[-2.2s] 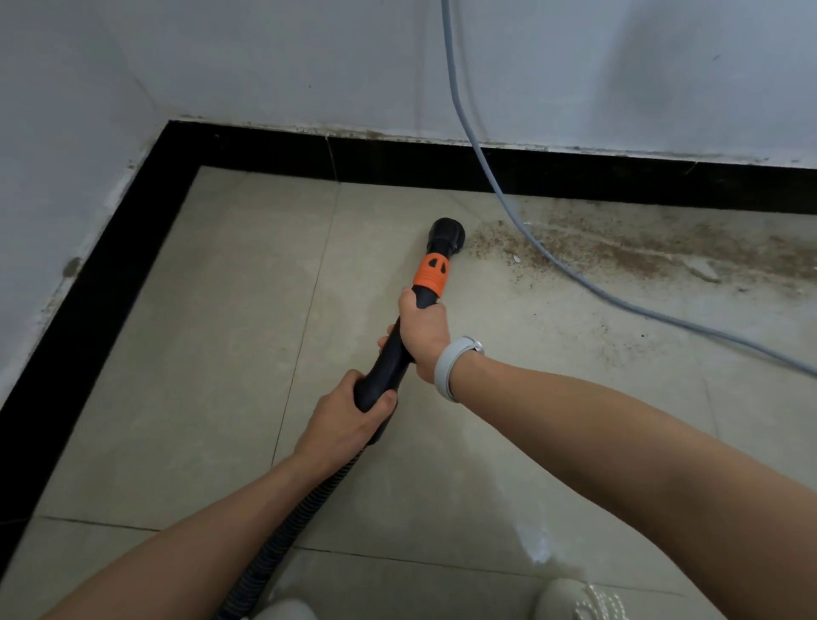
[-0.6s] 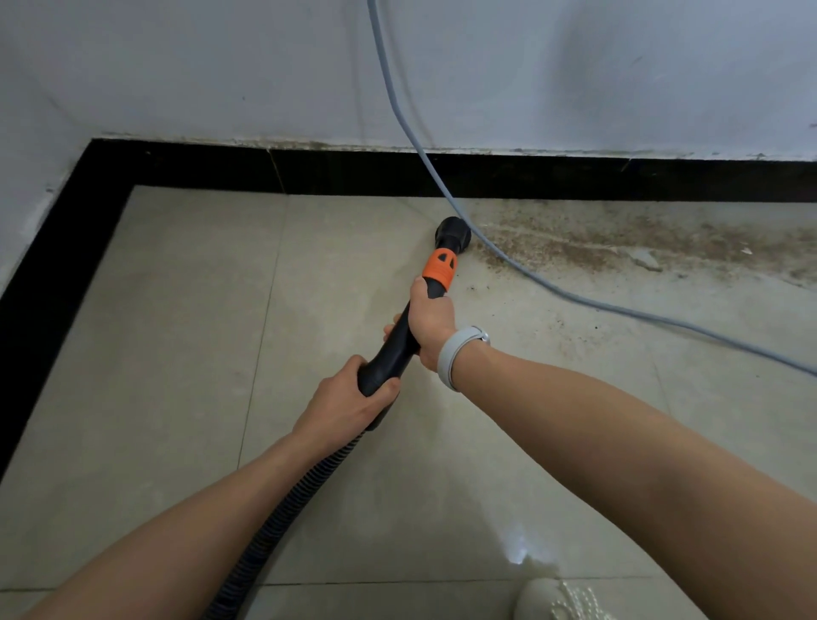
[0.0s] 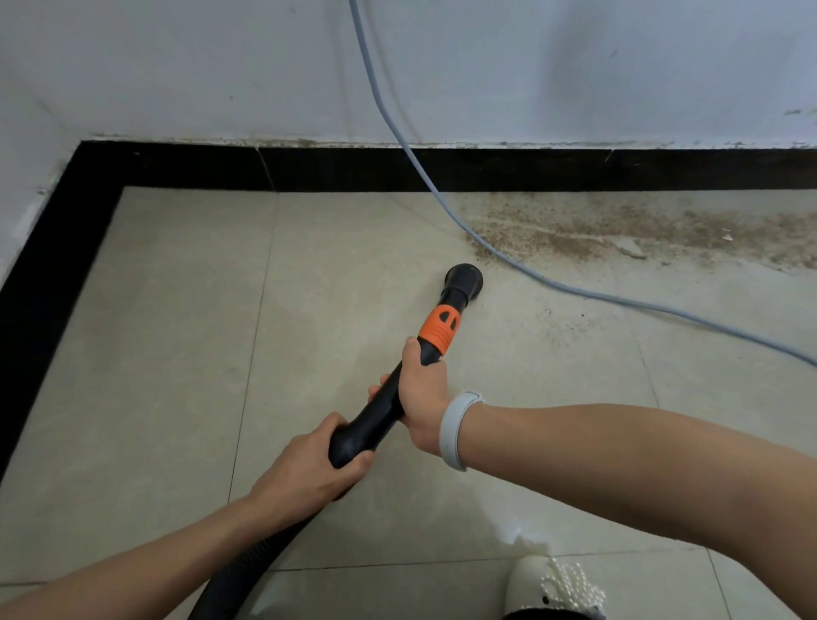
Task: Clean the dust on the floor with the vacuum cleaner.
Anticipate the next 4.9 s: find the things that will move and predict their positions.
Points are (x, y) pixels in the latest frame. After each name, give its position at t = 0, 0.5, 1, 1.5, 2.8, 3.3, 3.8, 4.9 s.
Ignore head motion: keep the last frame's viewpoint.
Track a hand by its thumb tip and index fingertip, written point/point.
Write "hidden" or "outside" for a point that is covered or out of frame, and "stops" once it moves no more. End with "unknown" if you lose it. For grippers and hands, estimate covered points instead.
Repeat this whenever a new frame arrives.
black and orange vacuum hose wand: (389, 399) (450, 439) (530, 406) (424, 416) (556, 383) (508, 357) (446, 283) (464, 434)
left hand: (371, 453)/(355, 442) (417, 489)/(398, 466) (498, 439)/(472, 420) (402, 464)/(382, 456) (531, 412)/(520, 402) (484, 386)/(475, 378) (438, 316)/(424, 316) (449, 476)/(433, 463)
right hand: (406, 342)/(404, 362) (480, 385)/(470, 404) (566, 356)/(550, 378) (453, 361)/(444, 381) (596, 334)/(571, 358) (542, 302)/(519, 328) (464, 223)/(449, 257) (503, 370)/(487, 392)

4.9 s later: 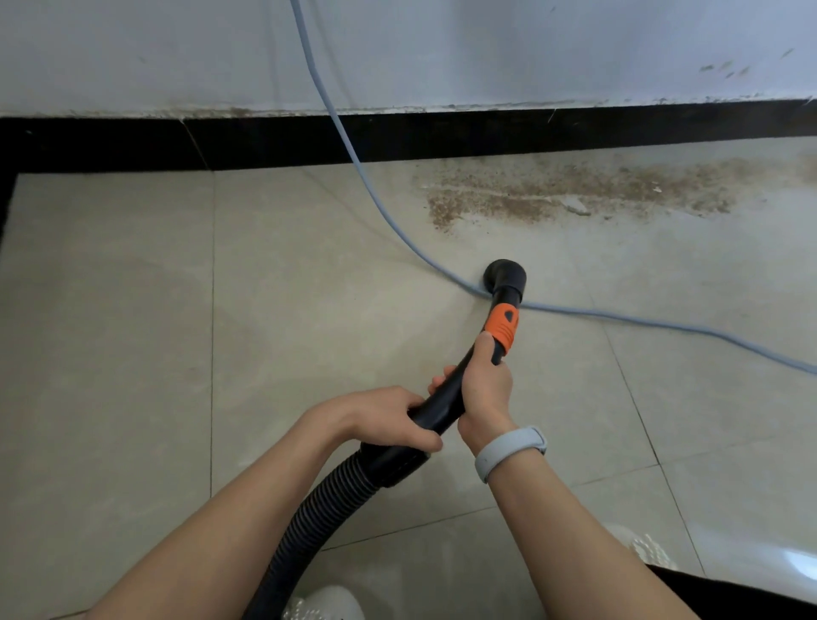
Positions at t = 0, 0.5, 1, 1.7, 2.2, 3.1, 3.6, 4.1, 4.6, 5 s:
black and orange vacuum hose wand: (448, 399) (409, 381) (405, 433) (370, 395) (401, 350) (512, 309) (583, 288) (554, 277) (476, 285) (411, 305)
left hand: (439, 440)/(423, 431) (380, 442)/(375, 436) (364, 505)/(365, 502) (362, 450)/(355, 449) (398, 370)/(382, 394) (514, 328)/(481, 348) (585, 302)/(547, 311) (551, 289)/(513, 306) (471, 299)/(438, 321) (411, 334)/(392, 359)
right hand: (477, 334)/(465, 356) (431, 314)/(432, 328) (428, 354)/(427, 368) (392, 321)/(391, 335) (422, 276)/(424, 291) (524, 254)/(518, 274) (599, 247)/(588, 264) (576, 236)/(569, 250) (498, 236)/(498, 251) (418, 246)/(429, 260)

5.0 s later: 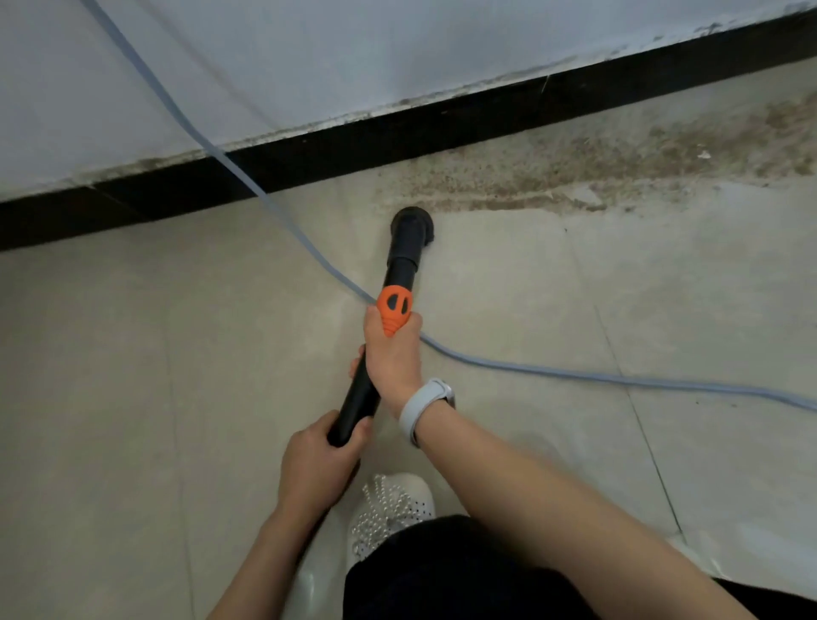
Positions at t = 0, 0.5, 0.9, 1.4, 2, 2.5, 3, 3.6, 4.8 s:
black and orange vacuum hose wand: (366, 381) (359, 340) (380, 322) (433, 301) (508, 259) (478, 270) (379, 332) (382, 362) (464, 338)
left hand: (365, 419)/(350, 444) (364, 369)/(356, 399) (384, 347)/(366, 379) (437, 325)/(422, 348) (508, 280)/(479, 305) (482, 288)/(455, 318) (388, 354)/(372, 392) (386, 388)/(372, 416) (466, 361)/(441, 385)
right hand: (370, 306)/(386, 320) (345, 264)/(363, 276) (371, 245)/(383, 258) (438, 224)/(444, 240) (523, 189)/(516, 208) (488, 197)/(487, 216) (365, 253)/(383, 267) (382, 276)/(396, 291) (485, 258)/(490, 277)

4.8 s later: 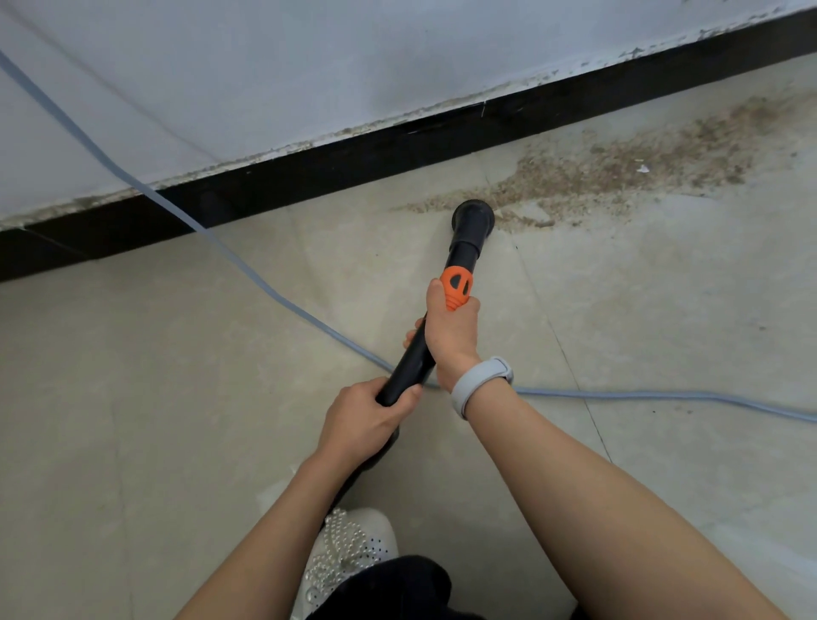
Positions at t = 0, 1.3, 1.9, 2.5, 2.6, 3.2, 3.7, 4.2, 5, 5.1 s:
black and orange vacuum hose wand: (416, 362) (324, 434) (376, 363) (424, 337) (430, 325) (459, 325) (471, 311) (460, 382) (494, 415) (521, 432)
left hand: (416, 386)/(396, 412) (322, 472)/(308, 494) (376, 387)/(362, 417) (422, 362)/(402, 391) (428, 349)/(406, 378) (458, 346)/(428, 372) (469, 332)/(439, 361) (447, 413)/(420, 428) (466, 444)/(441, 433) (494, 457)/(453, 440)
right hand: (433, 280)/(440, 299) (324, 351)/(339, 362) (385, 282)/(396, 298) (433, 264)/(438, 278) (440, 252)/(445, 267) (477, 253)/(479, 269) (489, 240)/(491, 258) (489, 312)/(490, 329) (545, 364)/(538, 377) (589, 388)/(577, 401)

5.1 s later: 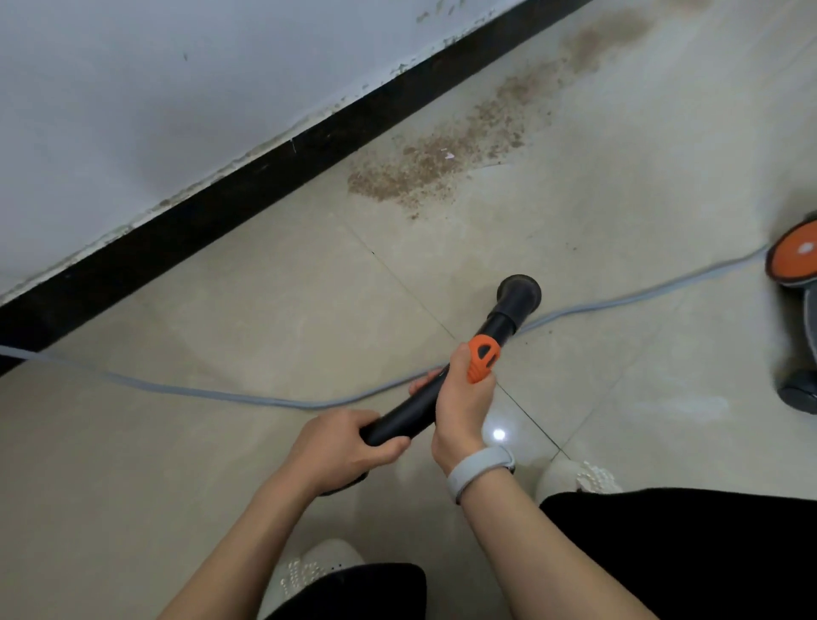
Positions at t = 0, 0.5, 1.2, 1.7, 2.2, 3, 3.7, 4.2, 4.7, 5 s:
black and orange vacuum hose wand: (421, 408) (470, 403) (437, 412) (336, 478) (394, 446) (178, 561) (361, 418) (310, 327) (418, 311) (520, 303)
left hand: (404, 439)/(371, 442) (452, 428)/(411, 438) (414, 436)/(380, 452) (309, 513)/(287, 541) (368, 466)/(334, 486) (176, 581)/(167, 615) (350, 434)/(308, 466) (306, 340)/(288, 376) (420, 321)/(391, 346) (524, 308)/(493, 318)
right hand: (459, 348)/(454, 362) (499, 355)/(495, 369) (461, 363)/(454, 379) (353, 422)/(350, 440) (448, 367)/(436, 389) (195, 435)/(242, 433) (411, 346)/(422, 361) (298, 293)/(313, 304) (410, 287)/(416, 300) (516, 282)/(513, 298)

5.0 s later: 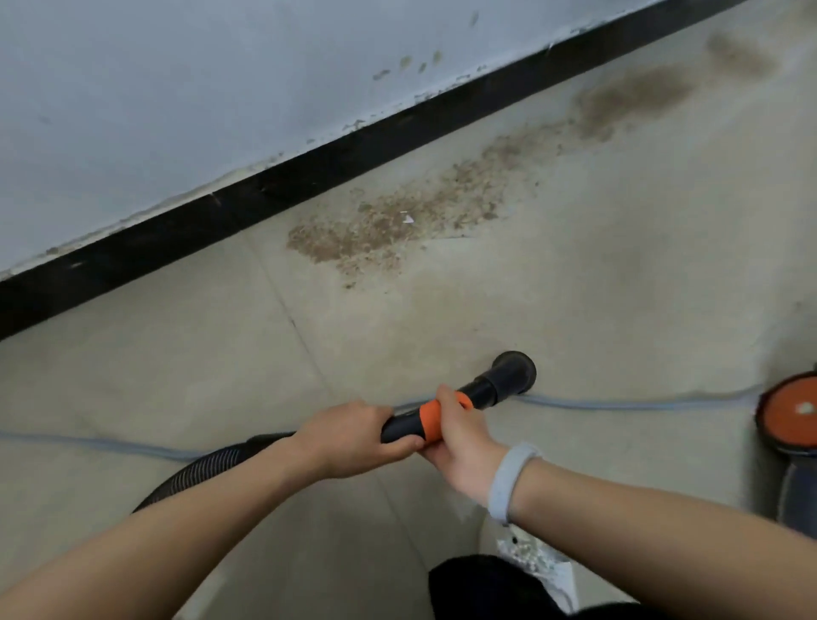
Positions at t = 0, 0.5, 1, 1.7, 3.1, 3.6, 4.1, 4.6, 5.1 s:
black and orange vacuum hose wand: (426, 421) (387, 360) (434, 399) (391, 427) (247, 424) (313, 405) (387, 392) (414, 354) (360, 377)
left hand: (419, 437)/(385, 438) (386, 372)/(350, 385) (434, 415)/(395, 423) (395, 445)/(363, 462) (252, 455)/(242, 471) (317, 445)/(306, 460) (387, 430)/(366, 435) (399, 390)/(369, 409) (350, 407)/(332, 438)
right hand: (432, 391)/(432, 403) (395, 329)/(404, 345) (439, 369)/(446, 381) (395, 392)/(411, 401) (229, 383)/(262, 385) (300, 361)/(323, 361) (380, 341)/(397, 348) (420, 296)/(427, 309) (353, 334)/(366, 341)

